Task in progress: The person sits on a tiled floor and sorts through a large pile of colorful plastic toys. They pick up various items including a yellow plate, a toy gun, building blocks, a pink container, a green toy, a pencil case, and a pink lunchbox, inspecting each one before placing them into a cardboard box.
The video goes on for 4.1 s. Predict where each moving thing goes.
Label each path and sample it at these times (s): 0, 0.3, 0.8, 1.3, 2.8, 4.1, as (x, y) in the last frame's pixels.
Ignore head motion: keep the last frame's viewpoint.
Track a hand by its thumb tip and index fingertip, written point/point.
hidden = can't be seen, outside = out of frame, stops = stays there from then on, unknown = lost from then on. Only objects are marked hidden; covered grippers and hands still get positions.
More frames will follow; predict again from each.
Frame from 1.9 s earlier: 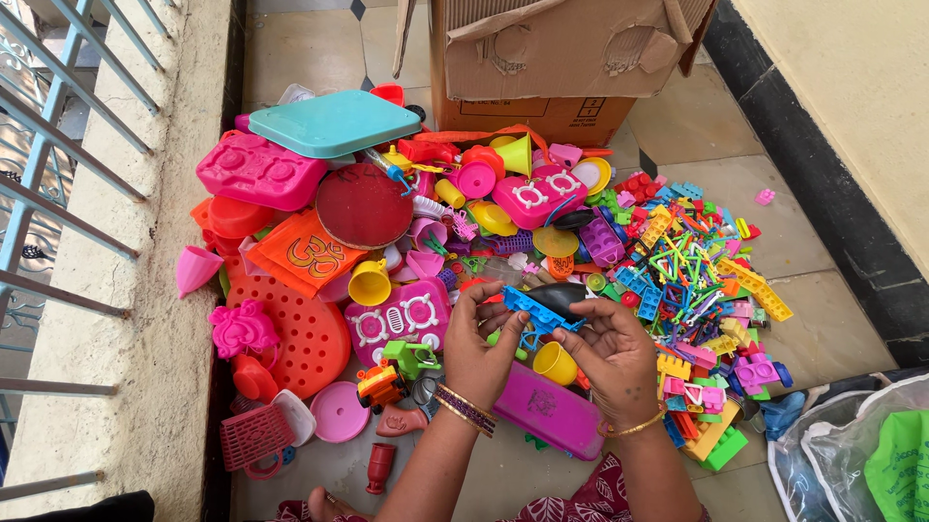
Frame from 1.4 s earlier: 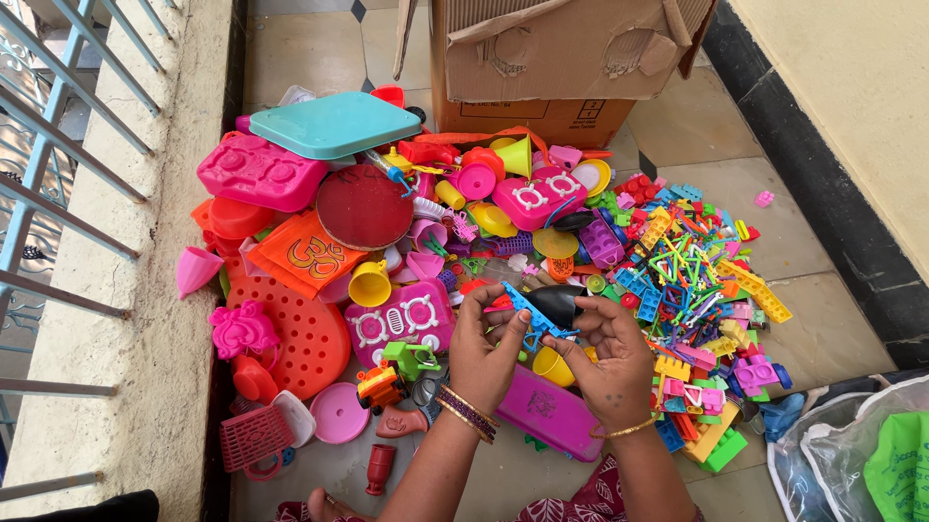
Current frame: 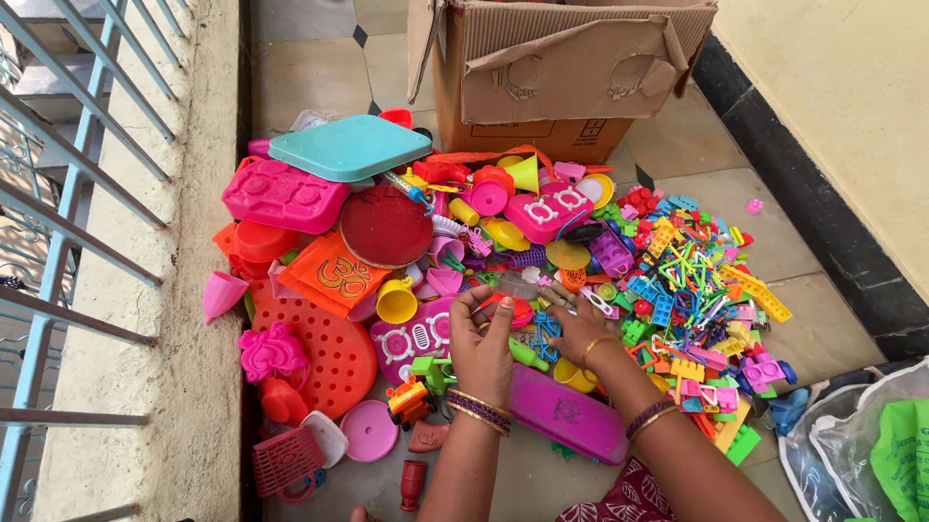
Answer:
blue plastic frame piece: (544, 336) (544, 336) (580, 345) (603, 340) (588, 361) (592, 327)
left hand: (506, 300)/(490, 290) (511, 306)/(497, 296) (581, 347)/(572, 322) (590, 341)/(584, 321) (597, 352)/(606, 323) (580, 324)/(585, 307)
right hand: (551, 344)/(548, 309) (552, 351)/(552, 324) (590, 359)/(595, 336) (624, 329)/(621, 309) (606, 363)/(594, 330) (604, 347)/(617, 306)

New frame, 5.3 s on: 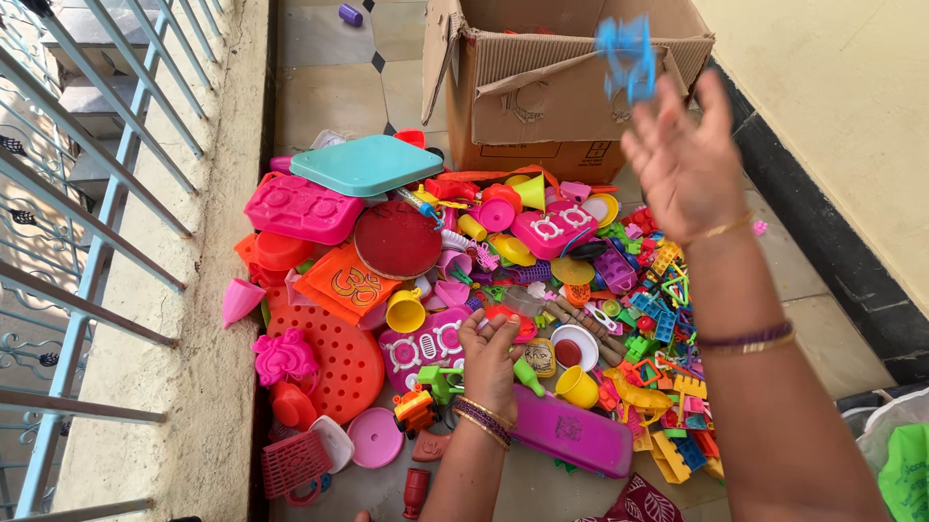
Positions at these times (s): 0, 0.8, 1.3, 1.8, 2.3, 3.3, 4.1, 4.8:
small clear plastic cup: (520, 302) (516, 292) (583, 78) hidden hidden hidden hidden hidden
red scalloped toy plate: (509, 320) (509, 320) (509, 320) (499, 315) (548, 300) (608, 321) stops
round pink toy plate: (514, 332) (514, 332) (514, 332) (527, 322) (542, 310) (548, 346) (546, 329) (551, 330)
left hand: (512, 319)/(485, 309) (491, 315)/(473, 307) (489, 315)/(476, 309) (466, 312)/(462, 310) (501, 315)/(495, 314) (516, 328)/(540, 305) (560, 334)/(539, 295) (565, 337)/(545, 293)
right hand: (675, 121)/(705, 86) (526, 313)/(525, 297) (592, 135)/(674, 67) (493, 337)/(486, 287) (527, 318)/(540, 288) (617, 317)/(620, 299) (604, 317)/(618, 298) (611, 317)/(632, 290)

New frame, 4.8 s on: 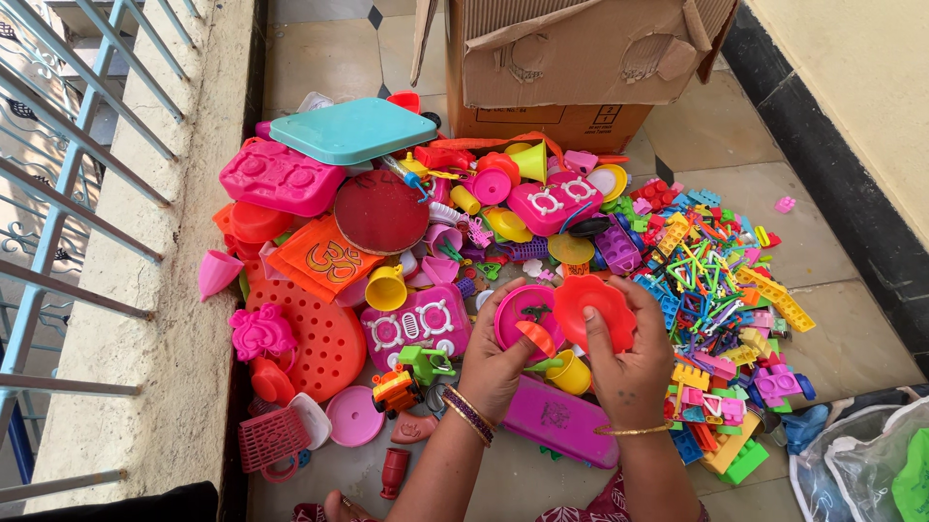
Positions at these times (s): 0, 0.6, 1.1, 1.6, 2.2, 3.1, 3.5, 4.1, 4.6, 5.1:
red scalloped toy plate: (594, 313) (564, 304) (564, 305) (549, 331) (547, 330) (543, 330) (544, 329) (548, 332) (551, 349) (545, 352)
round pink toy plate: (528, 322) (542, 331) (532, 315) (516, 315) (514, 315) (510, 313) (511, 314) (515, 315) stops
small orange gear piece: (536, 335) (525, 329) (515, 321) (500, 316) stops
tiny dark green toy piece: (536, 312) (547, 337) (562, 323) (580, 308) (586, 312) (595, 314) (587, 315) (578, 315) (568, 307) (544, 312)
left hand: (541, 331)/(524, 282) (525, 323)/(538, 303) (510, 320)/(526, 300) (497, 314)/(511, 298) (496, 312)/(508, 298) (492, 312)/(504, 296) (492, 311)/(505, 297) (494, 313)/(506, 298) (502, 316)/(517, 302) (500, 319)/(514, 302)
right hand: (591, 311)/(617, 282) (585, 303)/(568, 287) (530, 346)/(534, 324) (589, 317)/(594, 297) (608, 319)/(584, 292) (616, 320)/(590, 304) (603, 316)/(588, 301) (587, 320)/(588, 304) (563, 321)/(569, 293) (544, 332)/(547, 290)

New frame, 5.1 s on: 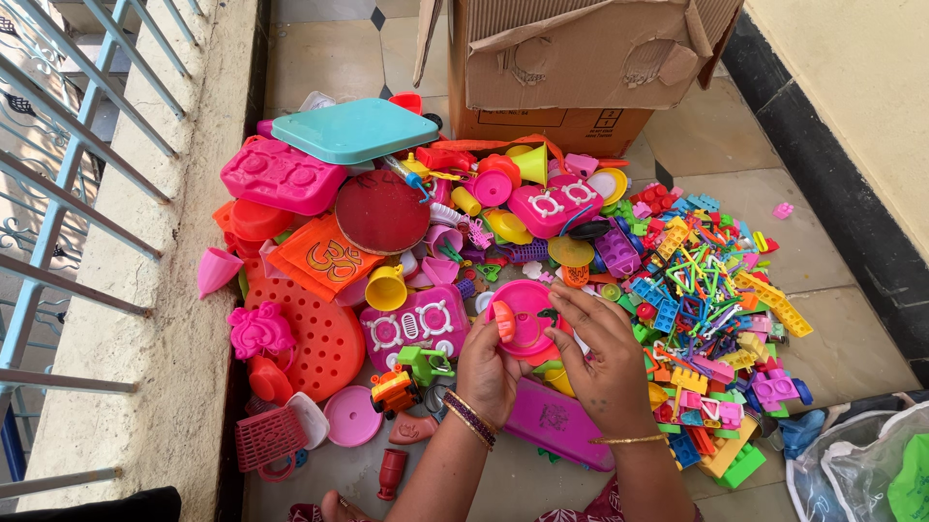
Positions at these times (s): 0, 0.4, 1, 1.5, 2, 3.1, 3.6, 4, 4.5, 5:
red scalloped toy plate: (549, 354) (558, 349) (584, 307) (539, 308) (536, 307) (536, 315) (522, 303) (520, 304) (521, 303) (523, 321)
round pink toy plate: (524, 318) (531, 320) (524, 318) (526, 323) (528, 326) (503, 318) (498, 339) stops
small orange gear piece: (504, 319) (507, 320) (510, 315) (515, 327) (518, 324) (527, 322) (509, 315) (508, 316) (506, 310) (514, 324)
tiny dark green toy piece: (549, 313) (531, 320) (526, 337) hidden hidden (524, 356) (520, 348) (521, 351) (521, 351) (556, 316)
left hand: (503, 320)/(518, 303) (505, 320)/(521, 301) (500, 313)/(519, 296) (512, 319)/(527, 298) (505, 313)/(525, 296) (511, 310)/(511, 299) (472, 301)/(498, 284) (471, 303)/(494, 287) (470, 304)/(491, 286) (480, 305)/(504, 294)
right hand: (548, 333)/(552, 291) (531, 345)/(531, 300) (605, 307)/(614, 286) (571, 319)/(576, 298) (568, 321)/(572, 300) (534, 337)/(557, 286) (517, 368)/(531, 347) (519, 369)/(527, 348) (518, 369)/(519, 346) (550, 332)/(558, 308)

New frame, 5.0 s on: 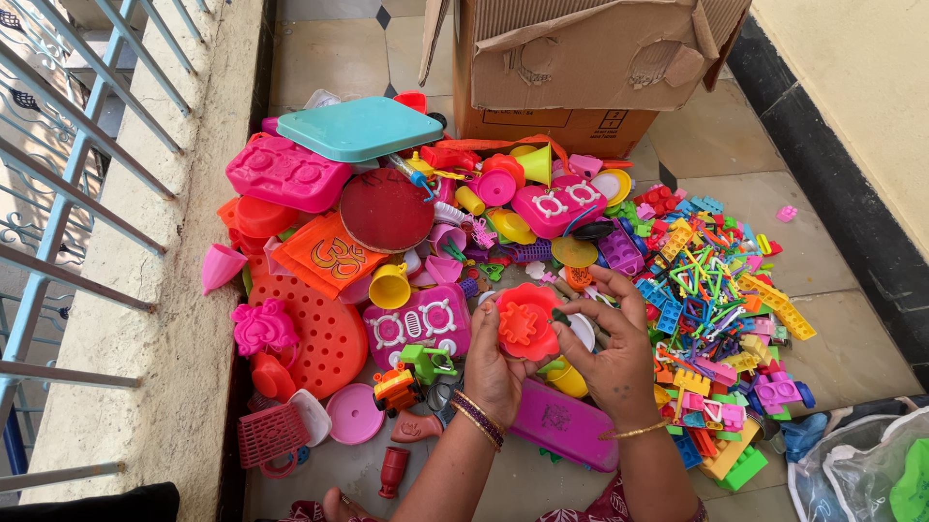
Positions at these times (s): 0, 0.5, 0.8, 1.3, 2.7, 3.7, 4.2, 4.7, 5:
red scalloped toy plate: (527, 320) (527, 314) (523, 314) (547, 333) outside hidden hidden hidden hidden
round pink toy plate: (504, 341) (506, 344) hidden hidden outside hidden hidden hidden hidden
small orange gear piece: (518, 323) (514, 317) (510, 317) (538, 334) hidden hidden hidden hidden hidden
tiny dark green toy piece: (560, 316) (539, 314) (533, 315) (560, 334) hidden hidden hidden hidden hidden
green bottle-shaped toy: (550, 365) (550, 365) (550, 365) (550, 365) (550, 365) (559, 305) (552, 331) stops
left hand: (485, 305)/(508, 294) (475, 303)/(510, 289) (471, 303)/(511, 289) (507, 311)/(535, 303) (448, 296)/(463, 290) (541, 318)/(535, 294) (552, 342)/(553, 318) (551, 343)/(550, 325) (547, 346)/(548, 328)
right hand: (554, 332)/(563, 308) (517, 367)/(525, 354) (519, 371)/(517, 354) (563, 322)/(573, 312) (556, 108)/(553, 103) (561, 335)/(561, 307) (563, 358)/(557, 326) (554, 359)/(552, 331) (555, 361)/(550, 333)

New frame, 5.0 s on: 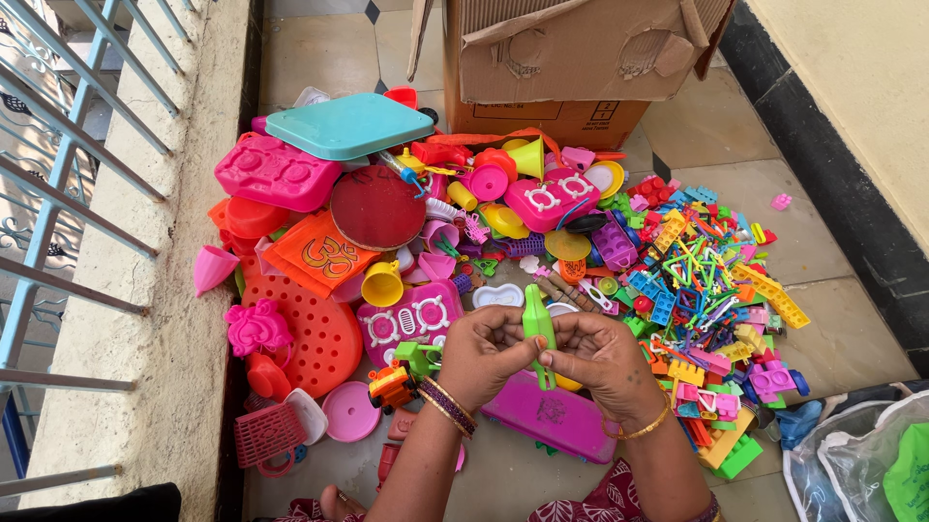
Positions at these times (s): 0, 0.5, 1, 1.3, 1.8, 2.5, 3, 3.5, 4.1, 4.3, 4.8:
green bottle-shaped toy: (539, 332) (528, 319) (533, 327) (536, 312) (535, 325) (533, 317) (528, 307) (522, 316) (559, 231) outside hidden
left hand: (538, 343)/(539, 324) (532, 325)/(531, 309) (535, 333)/(541, 309) (544, 338)/(539, 301) (539, 351)/(531, 318) (535, 337)/(540, 304) (543, 330)/(528, 298) (513, 313)/(515, 286) (476, 287)/(456, 276) (451, 292)/(437, 281) (440, 292)/(428, 281)
right hand: (546, 357)/(541, 329) (541, 367)/(530, 322) (549, 368)/(533, 324) (545, 353)/(534, 314) (544, 375)/(534, 356) (545, 357)/(531, 324) (534, 345)/(537, 293) (518, 346)/(532, 311) (565, 245)/(559, 245) outside (512, 360)/(507, 318)

